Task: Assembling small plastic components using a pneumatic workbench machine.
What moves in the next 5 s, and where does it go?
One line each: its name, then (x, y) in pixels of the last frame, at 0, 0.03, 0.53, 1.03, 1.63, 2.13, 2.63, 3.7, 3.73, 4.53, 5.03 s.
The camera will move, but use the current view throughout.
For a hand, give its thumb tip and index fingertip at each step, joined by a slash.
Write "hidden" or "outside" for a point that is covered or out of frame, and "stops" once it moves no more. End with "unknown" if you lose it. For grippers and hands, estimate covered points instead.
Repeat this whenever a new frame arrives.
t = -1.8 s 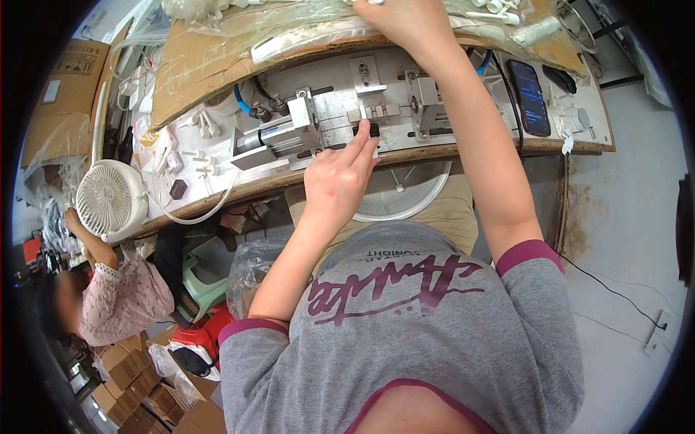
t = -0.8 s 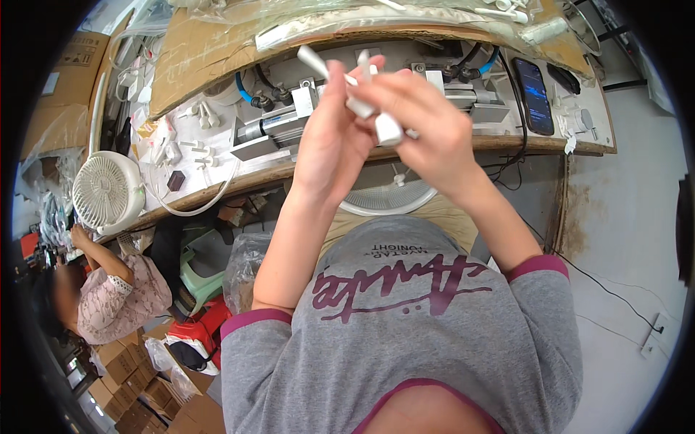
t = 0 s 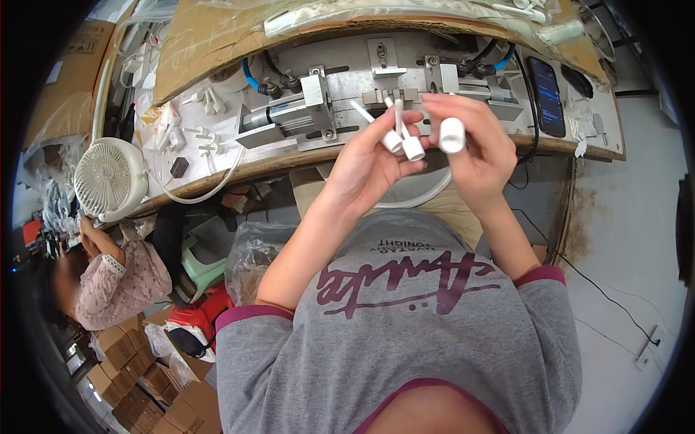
white plastic cap with stem: (452, 132) (458, 130) (395, 111) (377, 94) (373, 172) hidden hidden hidden hidden hidden hidden
white plastic cap with stem: (407, 136) (406, 138) (353, 160) (347, 147) (387, 131) (381, 103) (378, 92) hidden hidden hidden hidden
white plastic cap with stem: (380, 130) (379, 132) (326, 152) (324, 146) (329, 141) (325, 146) (322, 139) (379, 91) (379, 90) hidden hidden
white plastic cap with stem: hidden hidden (321, 145) (312, 133) (323, 147) (316, 153) (311, 152) (340, 111) (339, 111) (381, 92) (378, 127)
white plastic cap with stem: hidden hidden hidden hidden hidden hidden hidden hidden hidden outside (401, 114)
left hand: (375, 106)/(416, 113) (375, 109)/(415, 117) (337, 126)/(376, 150) (326, 125)/(360, 136) (338, 127)/(359, 114) (316, 126)/(343, 142) (297, 118)/(333, 112) (350, 147)/(339, 104) (348, 143)/(338, 105) (385, 142)/(387, 124) outside
right hand: (436, 132)/(426, 103) (439, 131)/(431, 101) (400, 144)/(400, 125) (394, 141)/(386, 123) (391, 164)/(389, 141) (389, 144)/(382, 127) (392, 140)/(390, 124) (387, 140)/(390, 132) (387, 140)/(390, 132) outside (414, 149)/(405, 126)

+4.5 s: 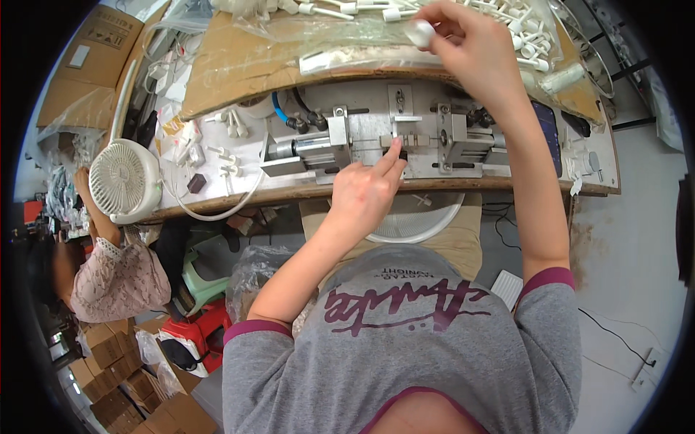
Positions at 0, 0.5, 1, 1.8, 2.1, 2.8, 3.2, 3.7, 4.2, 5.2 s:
white plastic cap with stem: (395, 135) (391, 168) hidden hidden hidden hidden hidden hidden hidden hidden
white plastic cap with stem: (419, 33) (413, 157) (394, 137) hidden hidden hidden hidden hidden hidden hidden
white plastic cap with stem: hidden hidden (358, 15) (389, 148) (393, 138) (397, 176) hidden hidden hidden hidden
white plastic cap with stem: hidden hidden hidden hidden hidden (382, 110) (394, 163) (394, 136) hidden hidden
white plastic cap with stem: hidden hidden hidden hidden hidden hidden (460, 129) (443, 166) (399, 176) (399, 156)
white plastic cap with stem: hidden hidden hidden hidden hidden hidden (483, 126) (472, 142) (464, 144) (409, 164)
white plastic cap with stem: hidden hidden hidden hidden hidden hidden (498, 144) (481, 153) (479, 151) (440, 180)
left hand: (395, 181)/(399, 165) (360, 44)/(352, 27) (359, 14)/(353, 3) (393, 188)/(394, 171) (396, 181)/(399, 164) (382, 130)/(381, 95) (388, 188)/(396, 167) (393, 183)/(397, 164) (401, 205)/(397, 177) (405, 194)/(412, 167)
right hand: (416, 36)/(414, 20) (422, 190)/(416, 169) (406, 185)/(404, 175) (389, 6)/(391, 10) (396, 12)/(395, 6) (416, 104)/(407, 85) (467, 116)/(472, 103) (466, 136)/(455, 132) (461, 137)/(453, 121) (429, 176)/(431, 151)

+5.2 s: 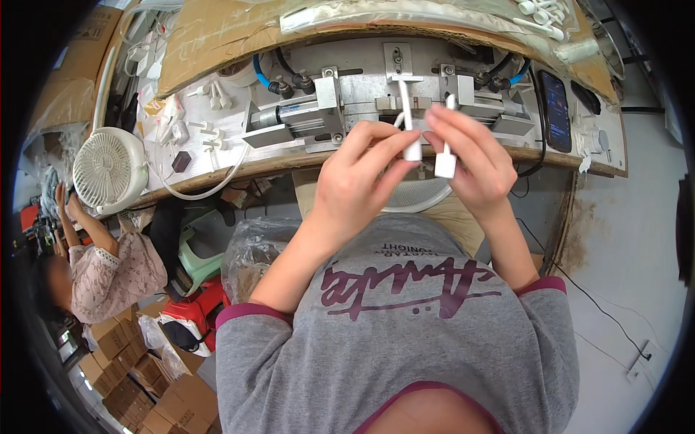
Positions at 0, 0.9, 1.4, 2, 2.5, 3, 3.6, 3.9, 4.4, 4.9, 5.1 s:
white plastic cap with stem: (410, 130) (389, 139) hidden hidden hidden hidden hidden hidden hidden hidden hidden
white plastic cap with stem: (446, 149) (405, 126) (396, 122) (394, 127) hidden hidden hidden hidden hidden hidden hidden
white plastic cap with stem: hidden hidden hidden outside (391, 120) (411, 97) hidden hidden hidden hidden hidden
left hand: (406, 164)/(415, 133) (367, 2)/outside outside (339, 22)/outside (395, 155)/(396, 133) (409, 135)/(405, 139) (432, 148)/(421, 137) (440, 180)/(441, 160) (423, 145)/(402, 114) (399, 175)/(411, 112) (383, 166)/(394, 121)
right hand: (433, 144)/(436, 115) (413, 156)/(412, 141) (404, 158)/(404, 146) (395, 149)/(393, 114) outside outside outside outside outside (458, 108)/(437, 104) (459, 113)/(438, 114)

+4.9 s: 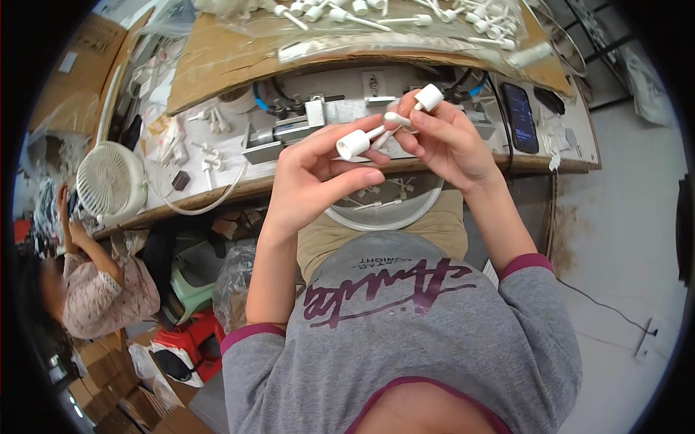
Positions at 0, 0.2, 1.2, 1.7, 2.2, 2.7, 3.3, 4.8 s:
white plastic cap with stem: (358, 141) (353, 148) (367, 121) hidden hidden hidden hidden hidden
white plastic cap with stem: (395, 120) (399, 126) (431, 117) (394, 143) (369, 119) (373, 139) hidden hidden
white plastic cap with stem: (422, 104) (427, 110) (432, 122) (387, 121) (427, 104) (393, 140) (365, 120) hidden
white plastic cap with stem: hidden hidden hidden hidden hidden hidden (337, 16) (356, 196)
left hand: (374, 172)/(381, 121) (361, 166)/(367, 130) (375, 163)/(376, 143) (388, 168)/(384, 136) (375, 162)/(375, 145) (358, 58)/(352, 37) (344, 25)/(339, 16) (316, 17)/(320, 2)
right hand: (416, 113)/(401, 113) (418, 117)/(402, 121) (431, 127)/(430, 107) (404, 149)/(403, 127) (422, 133)/(427, 112) (404, 168)/(398, 150) (377, 158)/(372, 144) (383, 166)/(385, 153)

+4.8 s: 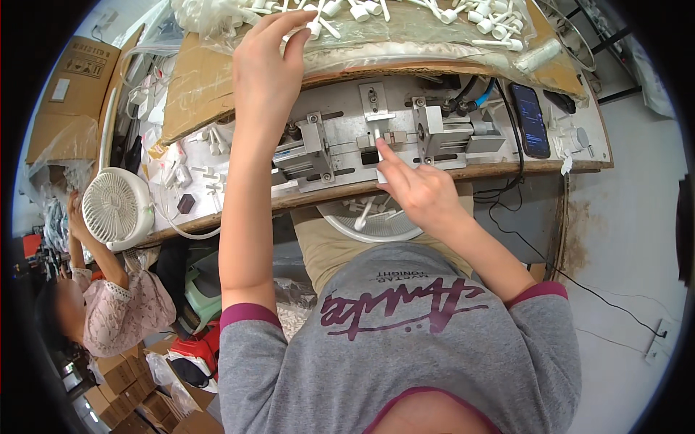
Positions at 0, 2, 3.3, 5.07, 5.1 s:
white plastic cap with stem: (315, 22) (371, 142) hidden hidden hidden
white plastic cap with stem: hidden hidden (403, 102) (372, 137) (371, 136)
white plastic cap with stem: hidden hidden (441, 110) (442, 158) (441, 157)
left hand: (307, 30)/(310, 13) (378, 180)/(374, 164) (371, 143)/(376, 117) (377, 184)/(380, 162) (378, 185)/(380, 162)
right hand: (390, 183)/(392, 171) (382, 27)/outside (433, 95)/(404, 89) (443, 162)/(425, 117) (446, 161)/(425, 116)

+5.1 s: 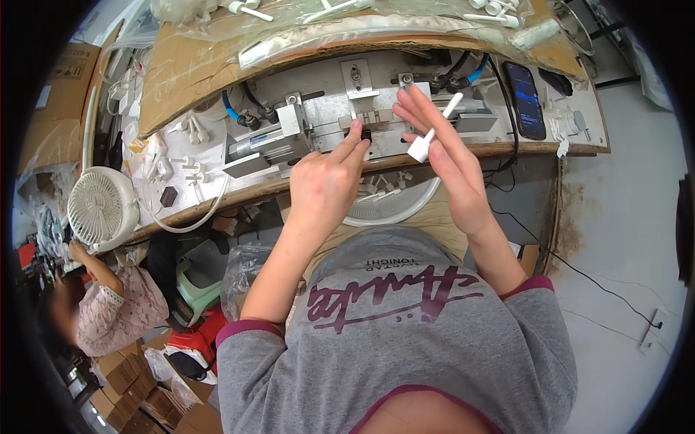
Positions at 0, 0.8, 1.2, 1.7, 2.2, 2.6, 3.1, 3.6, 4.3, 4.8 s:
white plastic cap with stem: (429, 136) (354, 127) (356, 117) hidden hidden hidden hidden hidden hidden hidden
white plastic cap with stem: hidden (345, 7) (369, 12) (348, 77) (357, 132) (355, 119) (355, 174) hidden hidden hidden
white plastic cap with stem: hidden hidden (344, 1) (334, 81) (419, 108) (414, 119) (358, 131) (357, 121) (363, 144) hidden
white plastic cap with stem: hidden hidden hidden hidden hidden hidden hidden hidden (336, 116) (355, 120)
left hand: (363, 167)/(365, 143) (357, 168)/(360, 150) (362, 163)/(361, 145) (371, 119)/(361, 87) (362, 174)/(365, 153) (361, 163)/(364, 142) (310, 12)/outside (345, 2)/(336, 0) (335, 152)/(339, 117) (360, 164)/(363, 146)
right hand: (435, 140)/(411, 92) (345, 15)/outside (361, 15)/(366, 6) (372, 110)/(362, 82) (421, 123)/(419, 96) (411, 143)/(413, 121) (374, 173)/(373, 162) (369, 159)/(366, 144) (359, 8)/outside outside

